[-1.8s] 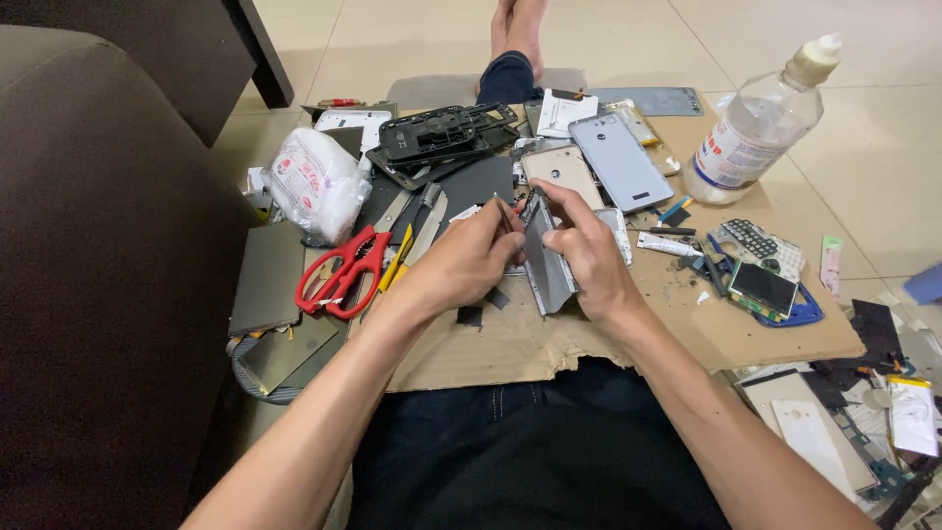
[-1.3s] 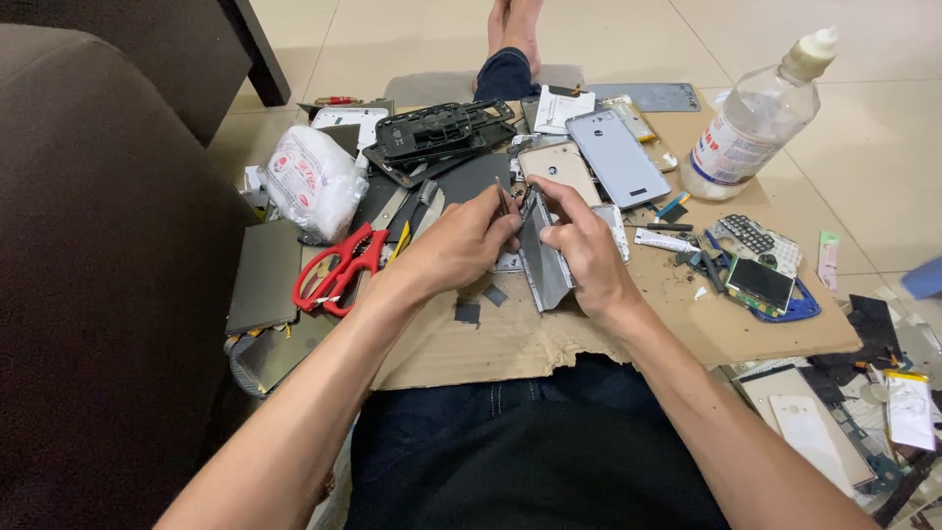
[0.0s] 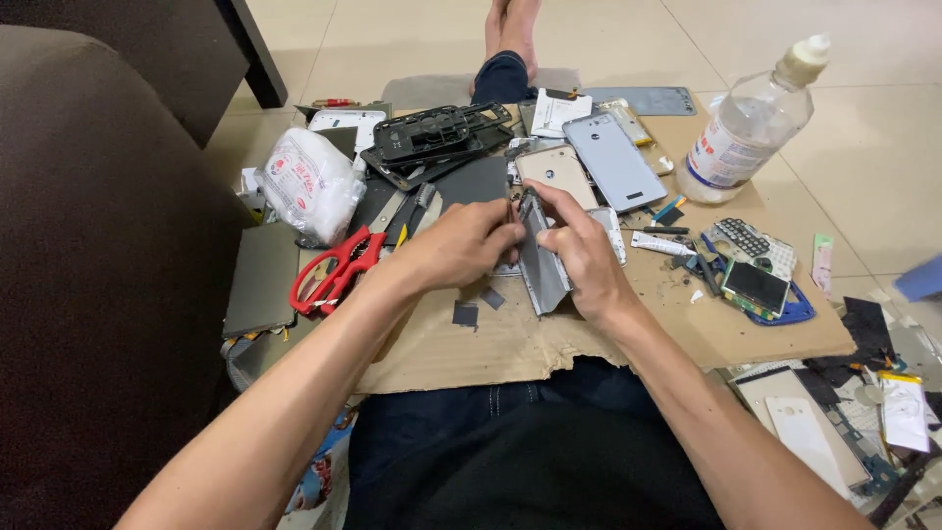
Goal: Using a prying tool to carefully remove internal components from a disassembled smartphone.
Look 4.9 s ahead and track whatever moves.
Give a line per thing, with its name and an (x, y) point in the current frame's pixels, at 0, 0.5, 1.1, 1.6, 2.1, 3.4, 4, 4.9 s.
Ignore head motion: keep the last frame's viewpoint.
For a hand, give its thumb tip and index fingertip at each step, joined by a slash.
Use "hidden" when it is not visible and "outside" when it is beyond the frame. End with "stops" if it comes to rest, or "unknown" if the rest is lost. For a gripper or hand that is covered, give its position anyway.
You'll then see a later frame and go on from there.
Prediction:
gray metal phone back housing: (540, 258) (540, 260) (543, 256) (542, 257) (541, 258) (542, 223) (534, 226) (531, 230)
thin metal prying tool: (511, 211) (499, 202) (501, 211) (499, 203) (501, 203) (484, 212) (483, 217) (491, 220)
left hand: (516, 228)/(514, 245) (512, 225)/(507, 243) (514, 237)/(516, 254) (513, 231)/(513, 250) (515, 231)/(516, 253) (512, 234)/(508, 229) (507, 230)/(502, 230) (515, 232)/(516, 239)
right hand: (541, 235)/(528, 182) (539, 237)/(524, 185) (541, 237)/(525, 182) (540, 237)/(522, 183) (539, 236)/(523, 181) (562, 252)/(562, 251) stops

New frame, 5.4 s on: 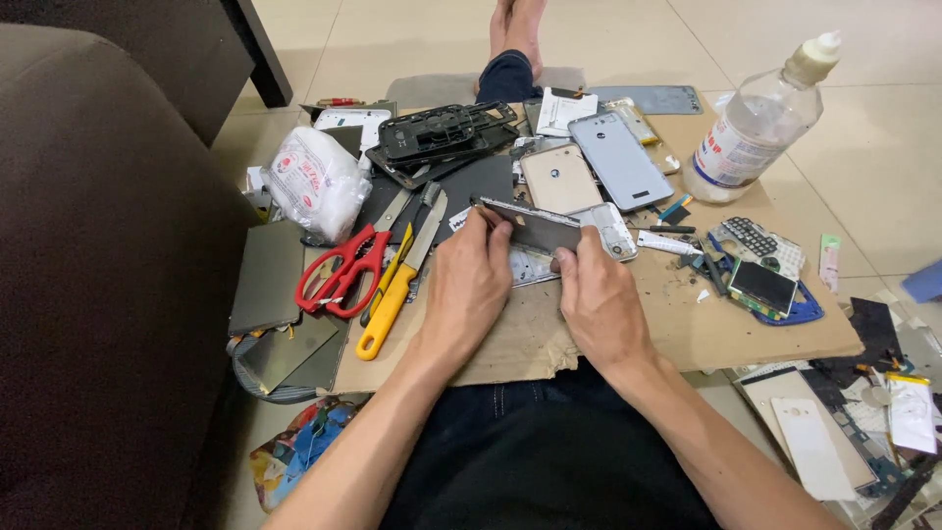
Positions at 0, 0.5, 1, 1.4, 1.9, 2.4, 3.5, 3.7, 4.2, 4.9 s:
gray metal phone back housing: (534, 227) (537, 226) (538, 225) (540, 216) (542, 216) stops
thin metal prying tool: (486, 218) (491, 216) (502, 225) (508, 228) (506, 230) (507, 232) (513, 238) (502, 231) (516, 243) (505, 240)
left hand: (509, 225)/(512, 234) (515, 229)/(515, 235) (521, 234)/(522, 237) (527, 237)/(530, 241) (523, 233)/(527, 236) (525, 234)/(529, 237) (524, 237)/(532, 239) (518, 234)/(526, 237) (536, 244)/(542, 242) (525, 241)/(532, 241)

